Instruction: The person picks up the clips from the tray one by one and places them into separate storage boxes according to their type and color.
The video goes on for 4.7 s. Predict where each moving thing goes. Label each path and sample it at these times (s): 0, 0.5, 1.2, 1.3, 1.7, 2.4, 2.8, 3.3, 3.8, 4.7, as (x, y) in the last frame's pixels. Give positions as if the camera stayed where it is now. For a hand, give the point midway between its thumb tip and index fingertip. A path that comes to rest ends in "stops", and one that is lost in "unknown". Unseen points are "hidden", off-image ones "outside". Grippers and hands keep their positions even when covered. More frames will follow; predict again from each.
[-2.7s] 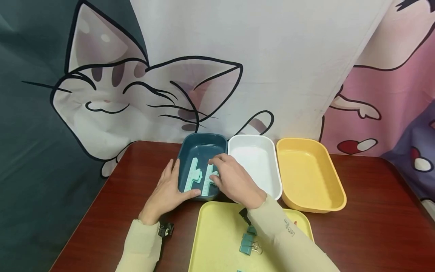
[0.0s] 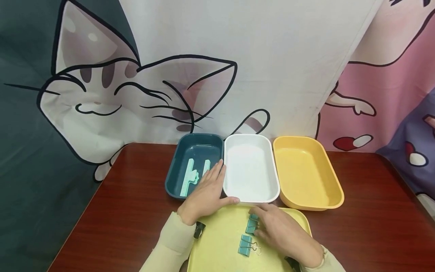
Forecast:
teal binder clip: (252, 224) (252, 224) (250, 227) (250, 227) (249, 227) (249, 226) (247, 226) (247, 224) (246, 221) (248, 206)
right hand: (252, 224) (255, 227) (249, 231) (248, 231) (249, 231) (248, 231) (246, 228) (245, 228) (244, 225) (246, 209)

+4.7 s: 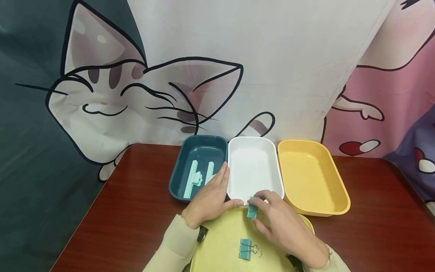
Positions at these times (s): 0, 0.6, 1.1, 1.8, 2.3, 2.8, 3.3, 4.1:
teal binder clip: (253, 209) (254, 198) (251, 192) (246, 189) (243, 189) (240, 192) stops
right hand: (250, 213) (252, 201) (249, 194) (245, 189) (242, 189) (238, 193) stops

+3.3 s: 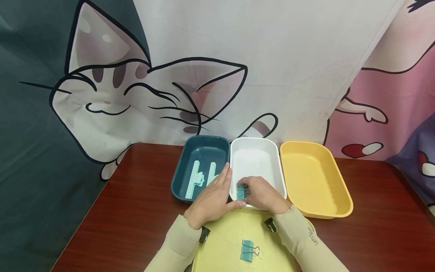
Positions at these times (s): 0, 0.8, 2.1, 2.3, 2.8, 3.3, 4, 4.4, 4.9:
right hand: (239, 196) (238, 194) (249, 197) (249, 202) (250, 218) (243, 233) (239, 249) (242, 258) (243, 260)

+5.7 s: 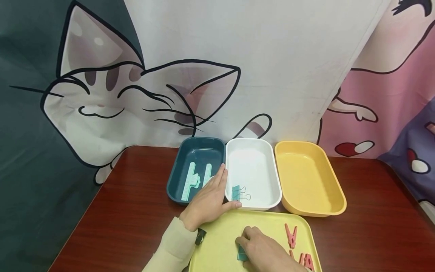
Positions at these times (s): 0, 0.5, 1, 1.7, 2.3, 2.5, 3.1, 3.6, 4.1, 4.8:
teal binder clip: (242, 253) (242, 253) (242, 253) (241, 249) (242, 240) (242, 238) (243, 229) (248, 218) (251, 208) (254, 197)
right hand: (242, 258) (242, 257) (241, 256) (240, 251) (238, 242) (238, 239) (240, 230) (244, 218) (249, 208) (252, 196)

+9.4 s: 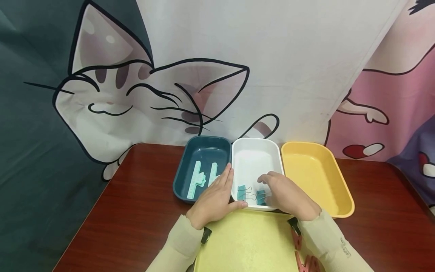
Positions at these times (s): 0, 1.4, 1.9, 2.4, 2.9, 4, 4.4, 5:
right hand: (264, 191) (259, 214) (252, 228) (242, 248) outside unknown

